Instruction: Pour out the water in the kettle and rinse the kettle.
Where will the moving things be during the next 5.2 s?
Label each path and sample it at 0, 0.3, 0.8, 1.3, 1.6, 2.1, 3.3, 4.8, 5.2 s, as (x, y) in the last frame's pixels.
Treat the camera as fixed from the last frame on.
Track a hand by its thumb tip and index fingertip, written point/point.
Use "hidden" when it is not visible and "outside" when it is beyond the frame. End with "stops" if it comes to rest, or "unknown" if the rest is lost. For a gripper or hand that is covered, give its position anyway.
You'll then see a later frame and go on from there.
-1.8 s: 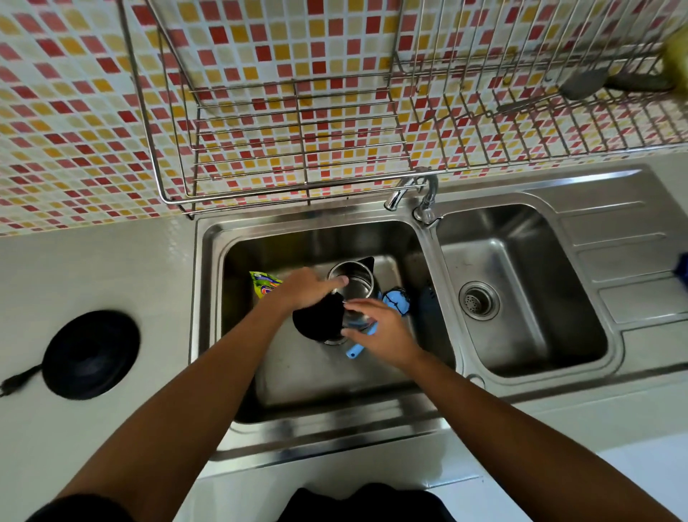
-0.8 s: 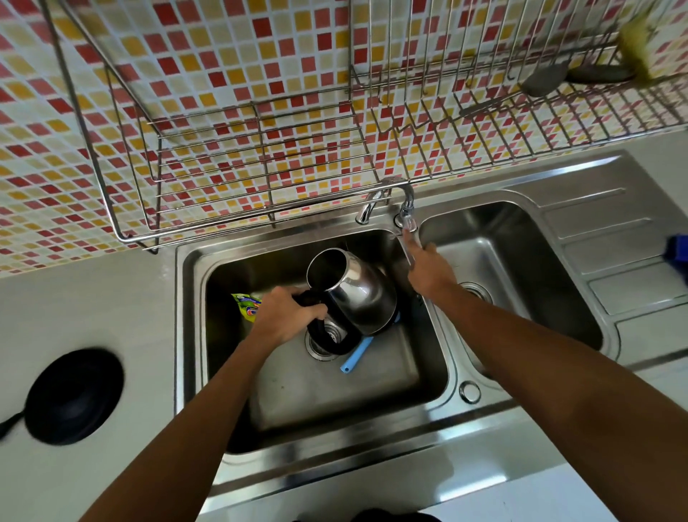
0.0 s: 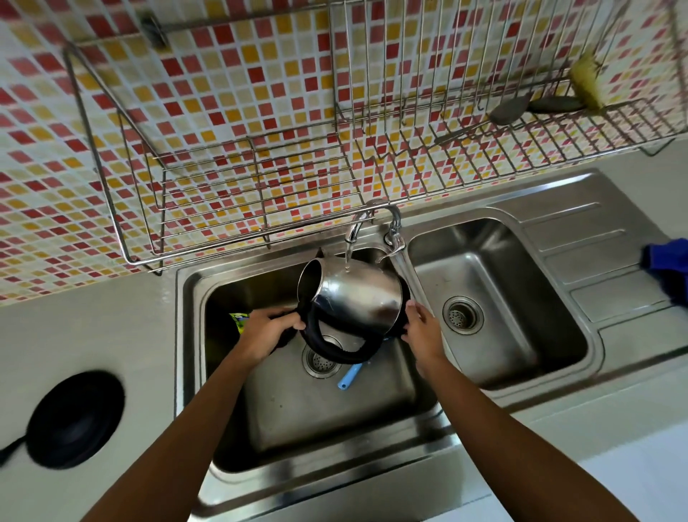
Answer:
stainless steel electric kettle with black lid and handle: (355, 301) (365, 306) (343, 308) (337, 310) (360, 303) (363, 293) (349, 296) (337, 309) (340, 307)
left hand: (307, 326)/(303, 329) (313, 327)/(306, 332) (314, 328)/(306, 318) (309, 332)/(299, 323) (321, 322)/(314, 318) (328, 300)/(321, 301) (330, 298)/(313, 298) (326, 343)/(310, 319) (331, 337)/(313, 313)
right hand: (405, 302)/(396, 304) (417, 310)/(404, 312) (384, 329)/(397, 316) (373, 327)/(382, 321) (393, 326)/(391, 325) (397, 301)/(396, 304) (387, 321)/(381, 324) (376, 264)/(368, 265) (397, 250)/(387, 247)

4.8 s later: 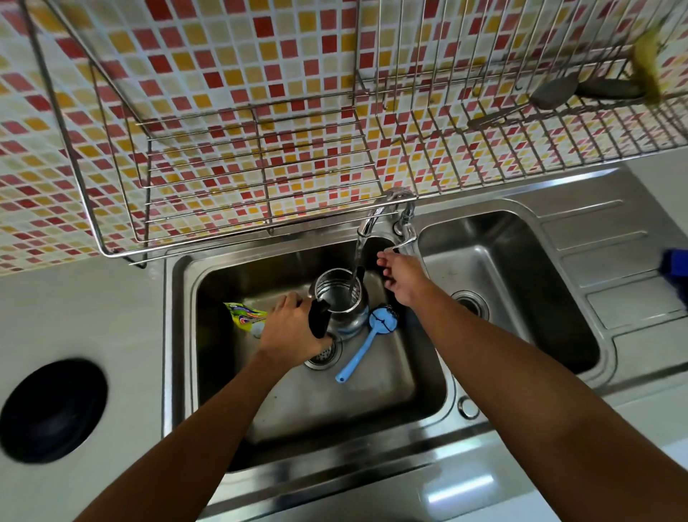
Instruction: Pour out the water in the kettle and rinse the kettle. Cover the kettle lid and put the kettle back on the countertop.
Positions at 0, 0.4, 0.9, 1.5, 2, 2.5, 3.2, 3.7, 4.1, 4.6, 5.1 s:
stainless steel electric kettle with black lid and handle: (341, 305) (344, 302) (339, 307) (328, 309) (330, 334) (304, 367) (250, 401) (256, 398) (268, 387) (282, 367) (247, 317)
left hand: (328, 341)/(311, 313) (334, 335)/(315, 306) (282, 307)/(278, 301) (299, 365)/(285, 347) (322, 353)/(322, 339) (290, 364)/(280, 372) (299, 337)/(264, 350) (317, 339)/(283, 345) (324, 341)/(294, 336) (333, 335)/(307, 324) (342, 326)/(318, 302)
right hand: (385, 256)/(376, 257) (409, 243)/(399, 239) (370, 304)/(368, 283) (311, 325)/(315, 297) (347, 313)/(339, 286) (325, 322)/(318, 296) (338, 325)/(345, 287) (347, 326)/(355, 292) (355, 332)/(361, 303) (371, 329)/(378, 307) (381, 321)/(387, 303)

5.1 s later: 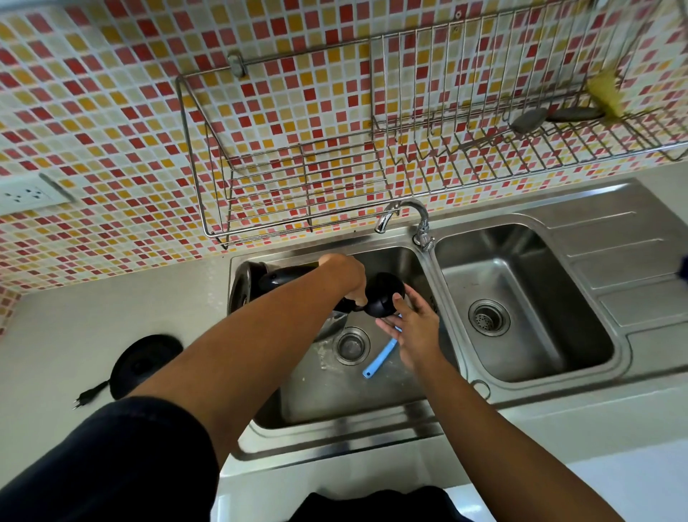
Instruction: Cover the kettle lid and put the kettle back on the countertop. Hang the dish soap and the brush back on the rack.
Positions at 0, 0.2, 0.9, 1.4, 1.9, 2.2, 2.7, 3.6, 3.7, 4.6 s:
stainless steel electric kettle with black lid and handle: (290, 293) (288, 288) (324, 314) (341, 323) (243, 302) (169, 320) (179, 350) (135, 329) (112, 335) (112, 335)
blue dish brush: (383, 355) (383, 355) (383, 355) (383, 355) (383, 355) (383, 355) (383, 355) (383, 355) (383, 355) (393, 340)
left hand: (362, 302)/(344, 286) (363, 301)/(346, 285) (331, 270)/(307, 298) (302, 302)/(292, 310) (88, 313)/(106, 311) outside outside/(19, 366) outside (72, 326)/(62, 315) (282, 311)/(285, 305)
right hand: (393, 298)/(399, 288) (394, 297)/(399, 288) (383, 291)/(380, 289) (360, 288)/(358, 290) (157, 286)/(167, 279) (34, 316)/(64, 303) (54, 341)/(75, 332) (114, 319)/(127, 308) (161, 327)/(166, 321) (379, 346)/(394, 347)

